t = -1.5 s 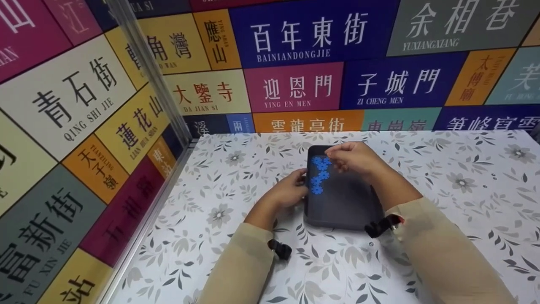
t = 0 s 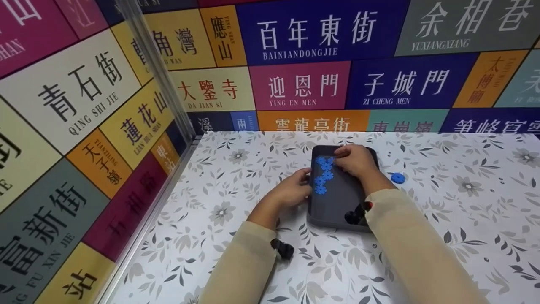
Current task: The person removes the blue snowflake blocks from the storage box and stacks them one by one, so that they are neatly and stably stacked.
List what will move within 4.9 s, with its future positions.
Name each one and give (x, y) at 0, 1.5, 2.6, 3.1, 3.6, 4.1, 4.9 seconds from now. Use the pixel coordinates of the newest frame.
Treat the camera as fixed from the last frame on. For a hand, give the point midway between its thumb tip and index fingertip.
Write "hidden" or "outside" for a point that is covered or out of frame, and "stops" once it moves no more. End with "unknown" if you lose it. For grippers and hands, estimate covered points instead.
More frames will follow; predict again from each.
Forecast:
blue snowflake block: (330, 160) (333, 159) (349, 136) (384, 150) (401, 164) (398, 176) (398, 177)
right hand: (339, 154) (339, 155) (358, 130) (393, 143) (407, 159) (407, 168) (407, 168)

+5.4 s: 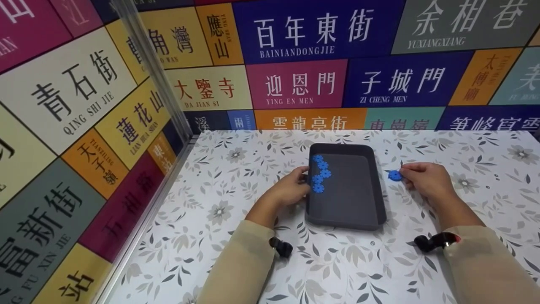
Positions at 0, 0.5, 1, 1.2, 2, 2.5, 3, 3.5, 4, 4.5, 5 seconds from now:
right hand: (404, 165) (399, 157) (375, 158) (371, 157) (332, 145) (327, 148) (329, 162) (330, 170) (331, 170) (331, 164) (330, 159)

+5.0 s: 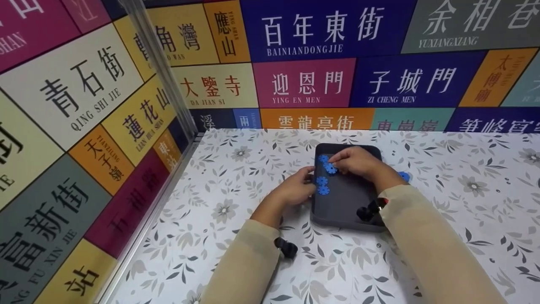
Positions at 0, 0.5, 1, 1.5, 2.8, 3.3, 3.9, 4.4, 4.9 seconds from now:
blue snowflake block: (332, 169) (345, 145) (387, 158) (401, 172) (403, 176) stops
right hand: (336, 159) (350, 137) (393, 150) (407, 163) (412, 165) (404, 156) (382, 151) (352, 141) (335, 138)

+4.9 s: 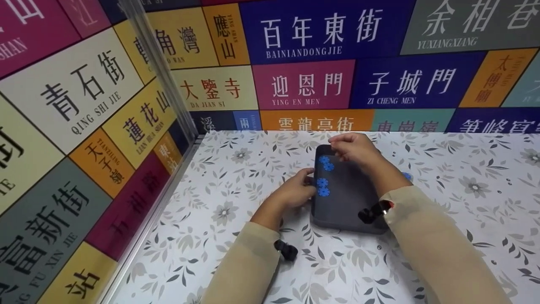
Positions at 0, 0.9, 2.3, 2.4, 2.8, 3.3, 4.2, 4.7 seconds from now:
blue snowflake block: (324, 192) (324, 192) (323, 184) (322, 184) (324, 177) (322, 170) (368, 167) (403, 167)
right hand: (334, 139) (328, 177) (330, 181) (330, 179) (328, 169) (327, 162) (377, 159) (411, 160)

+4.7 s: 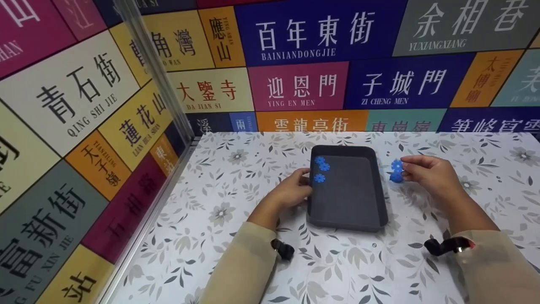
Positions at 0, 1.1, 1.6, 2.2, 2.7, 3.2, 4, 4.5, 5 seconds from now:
blue snowflake block: (397, 165) (397, 174) stops
right hand: (404, 159) (408, 166) (407, 165) (392, 160) (366, 154) (341, 143) (328, 142) (325, 159) (325, 172)

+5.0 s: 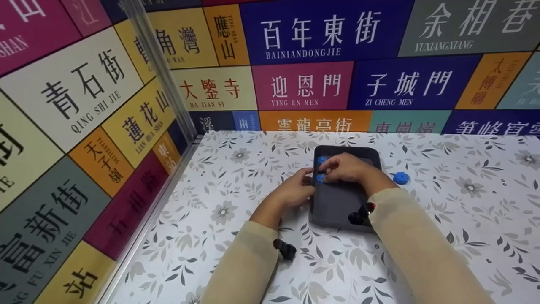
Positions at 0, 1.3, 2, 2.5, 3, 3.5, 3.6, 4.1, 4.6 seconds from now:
blue snowflake block: (321, 178) (323, 162) (350, 127) (392, 151) (406, 166) (402, 173) stops
right hand: (328, 172) (331, 153) (359, 121) (400, 144) (414, 159) (411, 165) stops

